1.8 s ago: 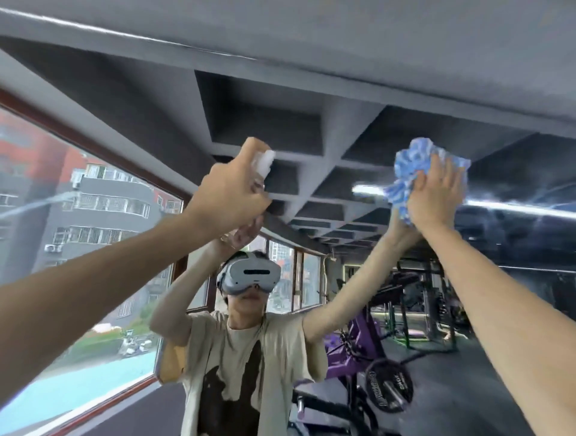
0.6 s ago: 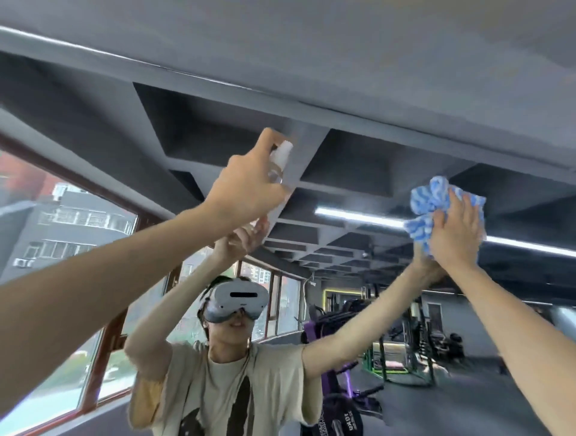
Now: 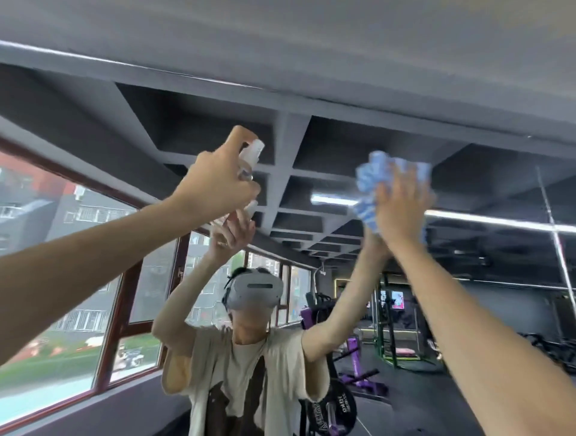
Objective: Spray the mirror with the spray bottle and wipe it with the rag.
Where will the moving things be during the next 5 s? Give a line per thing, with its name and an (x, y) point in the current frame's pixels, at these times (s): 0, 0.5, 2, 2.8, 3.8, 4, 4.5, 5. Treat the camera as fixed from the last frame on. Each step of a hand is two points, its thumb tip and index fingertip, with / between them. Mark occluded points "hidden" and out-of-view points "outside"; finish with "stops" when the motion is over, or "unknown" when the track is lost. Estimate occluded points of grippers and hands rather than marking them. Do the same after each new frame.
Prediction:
small clear spray bottle: (246, 166) (204, 174) outside outside outside outside outside hidden
blue and white patterned rag: (391, 191) (311, 205) outside outside outside outside outside outside
left hand: (250, 181)/(256, 143) (222, 192)/(218, 143) outside outside outside outside outside unknown
right hand: (387, 179)/(392, 161) (296, 196)/(305, 172) outside outside outside outside outside outside

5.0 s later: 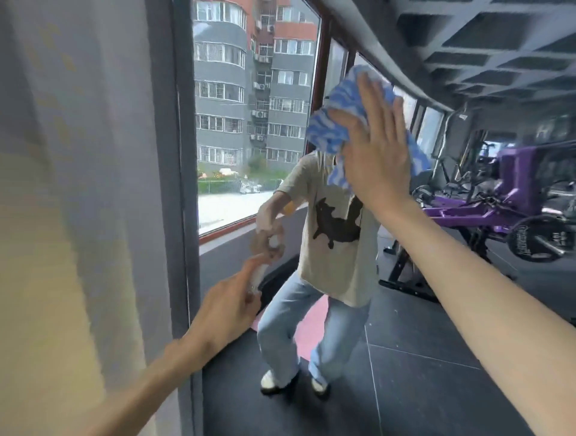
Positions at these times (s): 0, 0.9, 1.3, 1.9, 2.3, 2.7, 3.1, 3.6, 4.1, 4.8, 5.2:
small clear spray bottle: (256, 280) (207, 372) (209, 295) (281, 278) (319, 295) (346, 298) (340, 309) (223, 332) (171, 385) outside outside
blue and white patterned rag: (362, 128) (256, 329) (262, 249) (424, 223) (487, 255) (527, 249) (433, 252) (278, 284) (242, 329) outside (274, 358)
left hand: (255, 291)/(269, 256) (218, 370)/(216, 364) (222, 304)/(212, 281) (292, 289)/(293, 264) (325, 306)/(337, 282) (352, 309)/(367, 286) (346, 317)/(361, 301) (237, 331)/(237, 321) (179, 385)/(180, 370) outside outside/(222, 425)
right hand: (358, 135)/(336, 104) (236, 342)/(228, 322) (238, 256)/(223, 236) (419, 223)/(440, 191) (486, 252)/(516, 229) (538, 250)/(565, 225) (411, 243)/(419, 229) (266, 283)/(248, 268) (227, 331)/(211, 314) outside/(224, 435) (273, 370)/(256, 355)

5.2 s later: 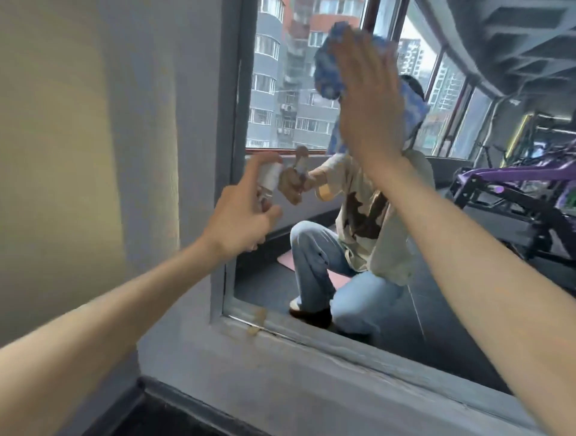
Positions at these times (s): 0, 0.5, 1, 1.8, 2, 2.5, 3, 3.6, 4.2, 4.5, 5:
small clear spray bottle: (265, 189) (339, 190) (418, 183) (372, 121) (372, 82) outside outside outside (415, 61) (339, 158) (244, 233)
blue and white patterned rag: (367, 90) (483, 128) (556, 109) (430, 121) (423, 100) (486, 34) outside outside (512, 83) (352, 270) (292, 263)
left hand: (275, 201)/(286, 158) (334, 204)/(353, 163) (423, 200)/(448, 161) (376, 134)/(396, 92) (380, 99)/(391, 49) outside outside outside (432, 75)/(453, 23) (366, 171)/(354, 131) (259, 241)/(266, 194)
right hand: (358, 129)/(339, 83) (473, 128)/(439, 86) (543, 117)/(542, 50) (410, 123)/(377, 95) (402, 107)/(382, 75) (458, 39)/outside outside outside (487, 82)/(499, 22) (354, 269)/(323, 263) (290, 272)/(273, 266)

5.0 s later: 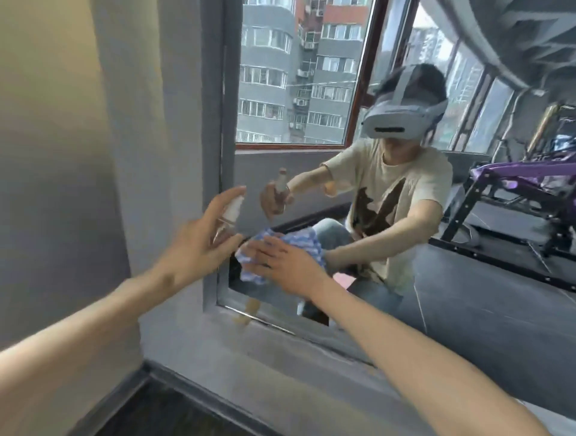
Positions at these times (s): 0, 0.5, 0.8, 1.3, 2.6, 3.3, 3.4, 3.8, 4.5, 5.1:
small clear spray bottle: (225, 225) (215, 278) (257, 281) (293, 289) (393, 64) outside outside outside outside outside
blue and white patterned rag: (281, 256) (262, 292) (321, 220) (377, 224) outside outside outside outside outside hidden
left hand: (241, 233)/(245, 187) (217, 294)/(230, 246) (250, 299)/(271, 252) (284, 307)/(308, 265) (392, 107)/(416, 17) outside outside unknown
right hand: (279, 265)/(263, 258) (255, 312)/(238, 302) (322, 214)/(294, 193) (371, 221)/(348, 191) outside outside outside outside unknown

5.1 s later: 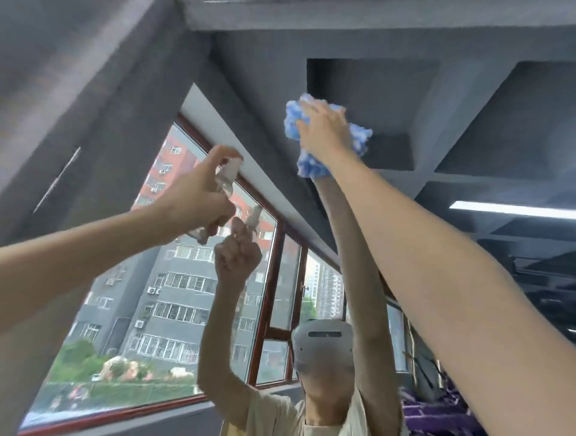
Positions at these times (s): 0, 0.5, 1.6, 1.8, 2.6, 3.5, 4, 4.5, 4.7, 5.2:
small clear spray bottle: (222, 184) (218, 198) hidden hidden hidden hidden hidden outside outside outside
blue and white patterned rag: (324, 135) (270, 203) outside outside outside outside outside outside hidden hidden
left hand: (220, 210)/(243, 161) (231, 222)/(242, 174) unknown
right hand: (299, 120)/(300, 101) (235, 199)/(230, 190) outside outside outside outside outside outside unknown

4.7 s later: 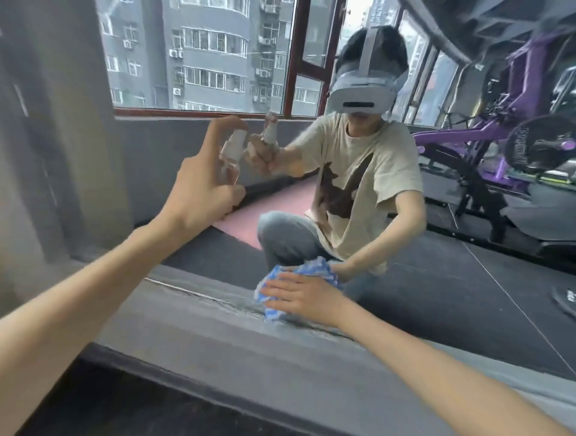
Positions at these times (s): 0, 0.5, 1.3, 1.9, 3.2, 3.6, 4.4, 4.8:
small clear spray bottle: (229, 162) (207, 130) (315, 8) outside outside outside (429, 221) (345, 251)
blue and white patterned rag: (297, 286) (275, 249) (394, 81) (479, 34) outside outside (554, 125) (487, 173)
left hand: (230, 192)/(246, 128) (207, 165)/(224, 94) (300, 59)/outside (471, 35)/outside outside outside (401, 235)/(456, 205) (330, 270)/(362, 239)
right hand: (289, 289)/(273, 290) (266, 242)/(250, 244) (406, 77)/(422, 35) (460, 47)/outside outside outside (562, 120)/outside (489, 161)/(506, 120)

